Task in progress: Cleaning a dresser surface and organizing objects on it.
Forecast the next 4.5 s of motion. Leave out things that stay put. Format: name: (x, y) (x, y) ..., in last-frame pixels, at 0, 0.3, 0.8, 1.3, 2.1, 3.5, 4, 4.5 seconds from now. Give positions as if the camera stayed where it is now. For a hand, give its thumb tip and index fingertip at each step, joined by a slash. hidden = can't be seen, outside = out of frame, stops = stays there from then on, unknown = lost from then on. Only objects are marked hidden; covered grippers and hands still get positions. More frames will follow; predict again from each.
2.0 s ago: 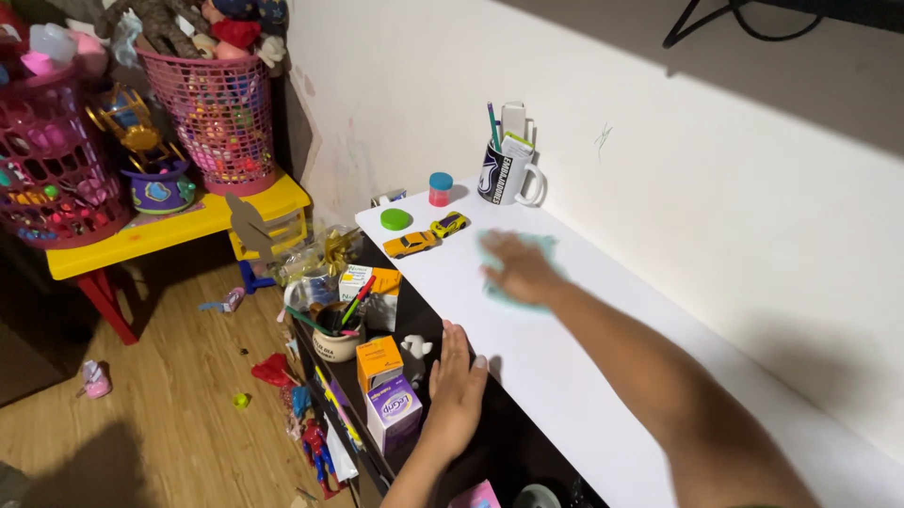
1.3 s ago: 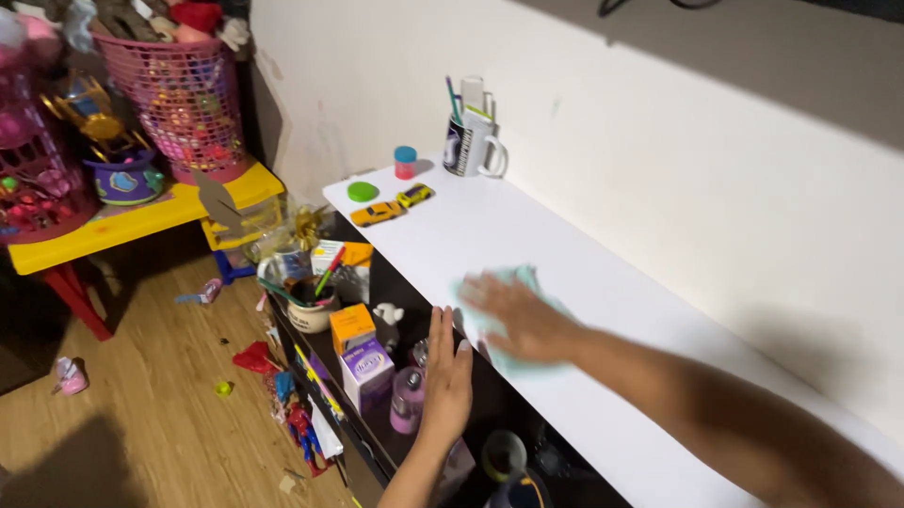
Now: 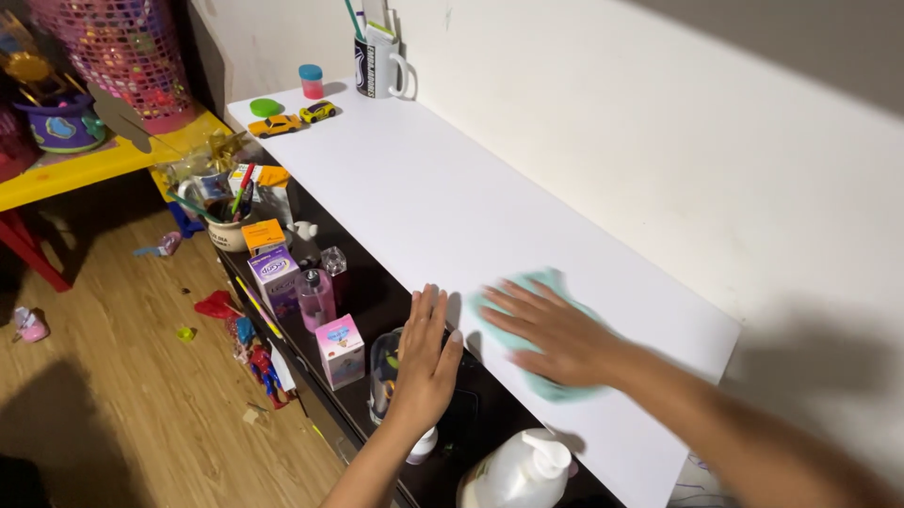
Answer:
mint green cleaning cloth: (541, 333) (639, 284) (690, 334) (634, 447) (750, 453) (556, 281) (405, 213) (448, 161)
white pump bottle: (514, 477) (514, 477) (514, 477) (535, 482) (549, 505) outside hidden hidden
left hand: (457, 336)/(440, 293) (482, 372)/(468, 325) outside/(551, 434) outside/(555, 473) outside/(568, 487) (381, 377)/(379, 356) (321, 279)/(320, 256) (369, 183)/(370, 164)
right hand: (508, 360)/(481, 309) (602, 283)/(601, 245) (654, 339)/(636, 293) (585, 478)/(543, 404) (733, 460)/(707, 416) (517, 279)/(522, 240) (368, 214)/(376, 182) (414, 157)/(426, 136)

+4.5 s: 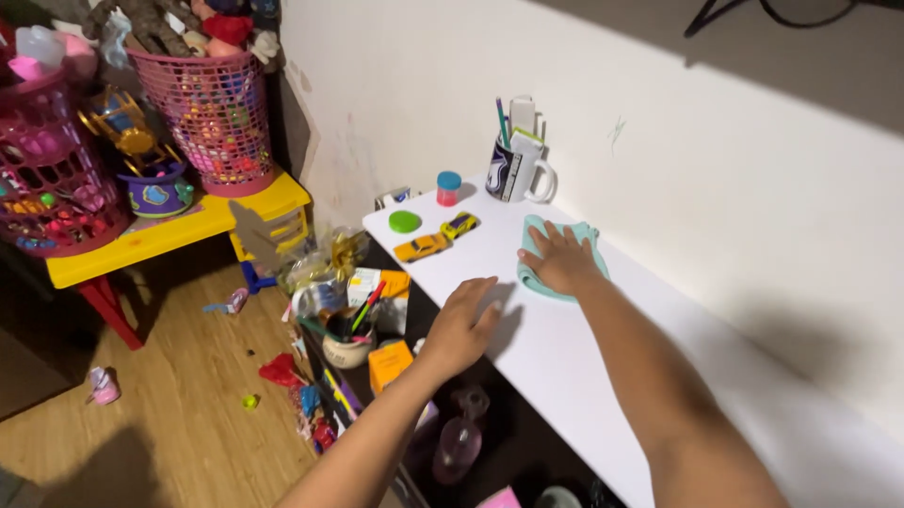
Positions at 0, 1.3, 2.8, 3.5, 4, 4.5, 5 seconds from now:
mint green cleaning cloth: (559, 258) (519, 218) (611, 273) stops
black and white mug of pens: (514, 171) (506, 106) (526, 182) (536, 194) (546, 182) (536, 167) (528, 166)
left hand: (494, 306)/(492, 279) (496, 106)/(504, 119) (546, 192)/(544, 200) (569, 215)/(565, 208) (536, 182)/(540, 176) (531, 169)/(535, 163) (519, 175)/(522, 148)
right hand: (521, 254)/(531, 227) (499, 231)/(492, 206) (584, 265)/(608, 248) (585, 267)/(610, 250) stops

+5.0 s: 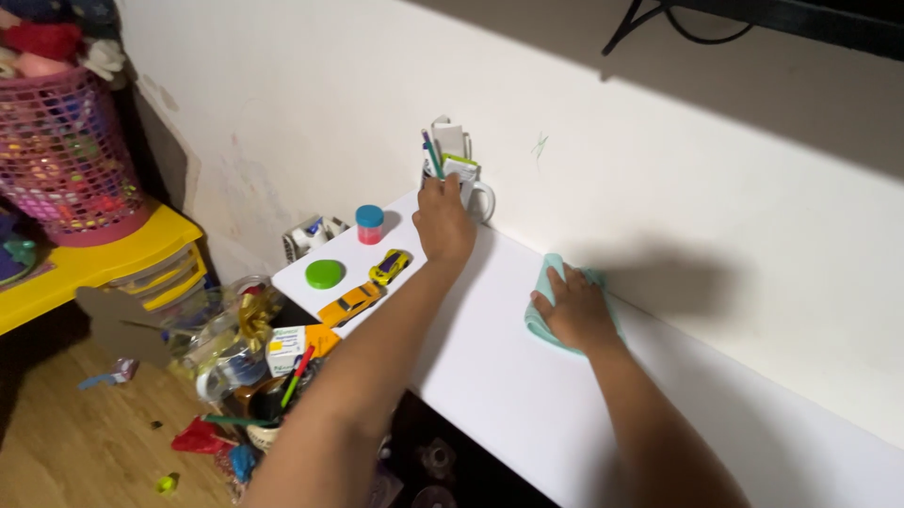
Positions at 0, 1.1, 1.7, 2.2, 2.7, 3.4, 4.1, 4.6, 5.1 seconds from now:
mint green cleaning cloth: (565, 302) (526, 299) (598, 358) (417, 359) (401, 358) (401, 358) (401, 358) (401, 358) (378, 319)
orange toy car: (352, 303) (352, 303) (352, 303) (352, 303) (352, 303) (352, 303) (357, 290) (372, 237) (354, 242)
yellow and black toy car: (390, 267) (390, 267) (390, 267) (390, 267) (390, 267) (390, 267) (390, 267) (396, 260) (374, 253)
round green lid: (325, 272) (325, 272) (325, 272) (325, 272) (325, 272) (325, 272) (400, 223) (473, 267) (475, 267)
small pink jar with blue lid: (369, 223) (369, 223) (369, 223) (369, 223) (365, 224) (396, 211) stops
left hand: (450, 204)/(449, 174) (319, 342)/(323, 314) (337, 361)/(340, 334) (336, 349)/(335, 323) (306, 358)/(305, 335) (303, 346)/(301, 323) (352, 313)/(346, 283) (390, 262)/(370, 243) (377, 272)/(353, 245)
right hand: (537, 295)/(555, 270) (500, 292)/(515, 259) (558, 351)/(574, 310) (398, 343)/(421, 296) (364, 225)/(348, 190) (331, 242)/(321, 218) (395, 245)/(382, 222) (468, 270)/(468, 249) (369, 365)/(379, 295)

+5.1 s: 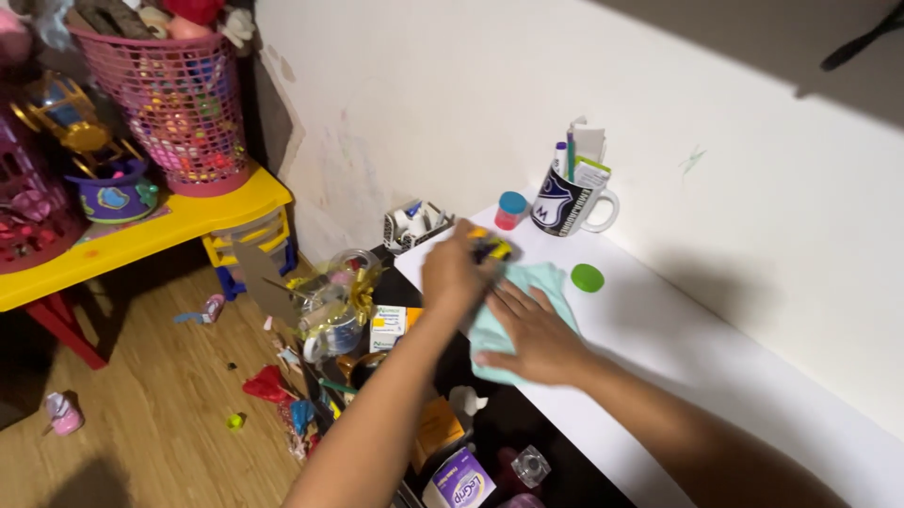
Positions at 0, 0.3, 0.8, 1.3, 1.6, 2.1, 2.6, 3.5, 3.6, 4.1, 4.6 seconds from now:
mint green cleaning cloth: (520, 319) (472, 276) (464, 276) (446, 263) (490, 325) (569, 341) (590, 362) stops
orange toy car: (477, 234) (421, 237) (413, 238) (358, 283) (364, 286) (379, 294) (454, 294) (445, 245) (444, 244) (448, 252) (448, 252)
yellow and black toy car: (493, 248) (436, 235) (426, 232) (370, 265) (383, 274) (400, 281) (481, 296) (488, 265) (480, 262) (469, 282) (469, 282)
round green lid: (588, 278) (588, 278) (588, 278) (588, 278) (588, 278) (588, 278) (588, 278) (588, 278) (588, 278) (588, 278) (570, 269)
left hand: (495, 268)/(475, 237) (443, 246)/(427, 229) (428, 255)/(402, 248) (382, 278)/(378, 289) (398, 282)/(390, 296) (414, 290)/(403, 307) (474, 316)/(460, 292) (441, 273)/(431, 239) (440, 270)/(431, 240) (430, 279)/(422, 242) (443, 298)/(438, 274)
right hand: (479, 360)/(492, 291) (432, 311)/(450, 255) (431, 294)/(441, 255) (412, 299)/(405, 245) (478, 377)/(447, 314) (593, 376)/(563, 339) (473, 299)/(464, 270) (489, 284)/(486, 259) (485, 281)/(481, 256) (496, 262)/(490, 236) (563, 285)/(565, 261)

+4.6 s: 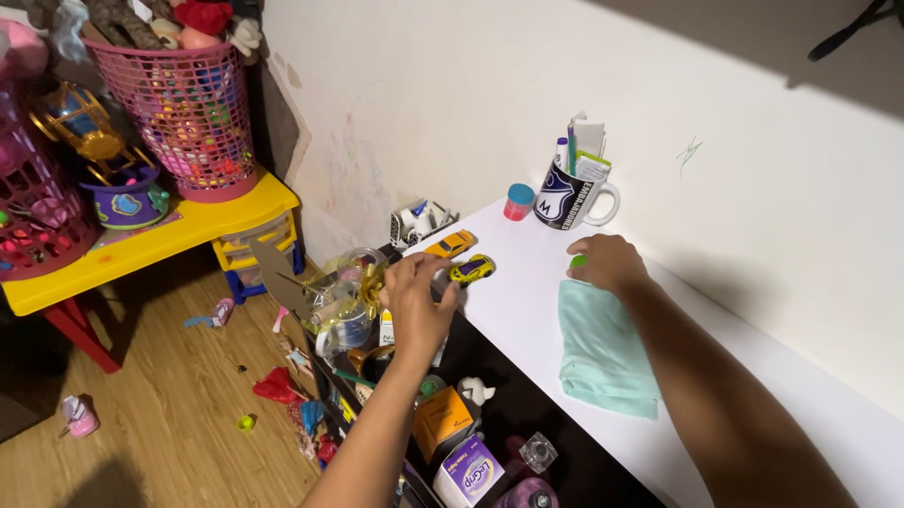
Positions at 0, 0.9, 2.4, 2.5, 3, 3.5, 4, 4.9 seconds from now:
mint green cleaning cloth: (605, 350) (605, 350) (590, 294) (580, 274) (583, 343) (647, 311) (622, 331) (731, 342)
round green lid: (578, 261) (501, 222) stops
left hand: (454, 289)/(449, 265) (442, 300)/(437, 282) (485, 360)/(487, 344) (492, 370)/(494, 354) (546, 368)/(525, 326) (403, 282)/(425, 279) (462, 330)/(458, 313) (585, 409)/(570, 365)
right hand: (571, 276)/(573, 253) (510, 196)/(506, 185) (546, 298)/(538, 256) (534, 275)/(531, 238) (553, 364)/(531, 327) (602, 304)/(597, 266) (572, 331)/(562, 285) (677, 334)/(669, 291)

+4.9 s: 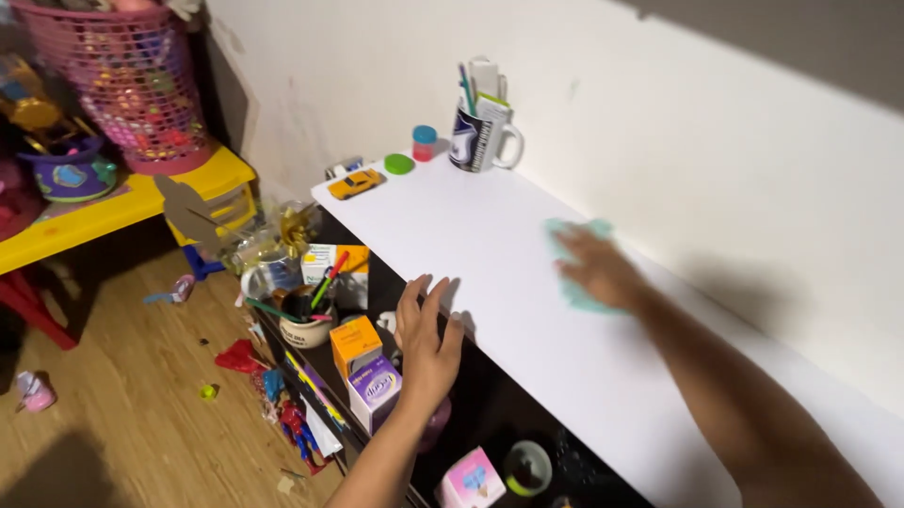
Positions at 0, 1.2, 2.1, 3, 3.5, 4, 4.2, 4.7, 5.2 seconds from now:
mint green cleaning cloth: (586, 262) (670, 428) outside outside outside outside outside outside outside
left hand: (454, 321)/(442, 284) outside/(652, 497) outside outside outside outside outside outside outside
right hand: (558, 266)/(555, 231) (606, 420)/(587, 353) (875, 483)/(876, 430) outside outside outside outside outside outside

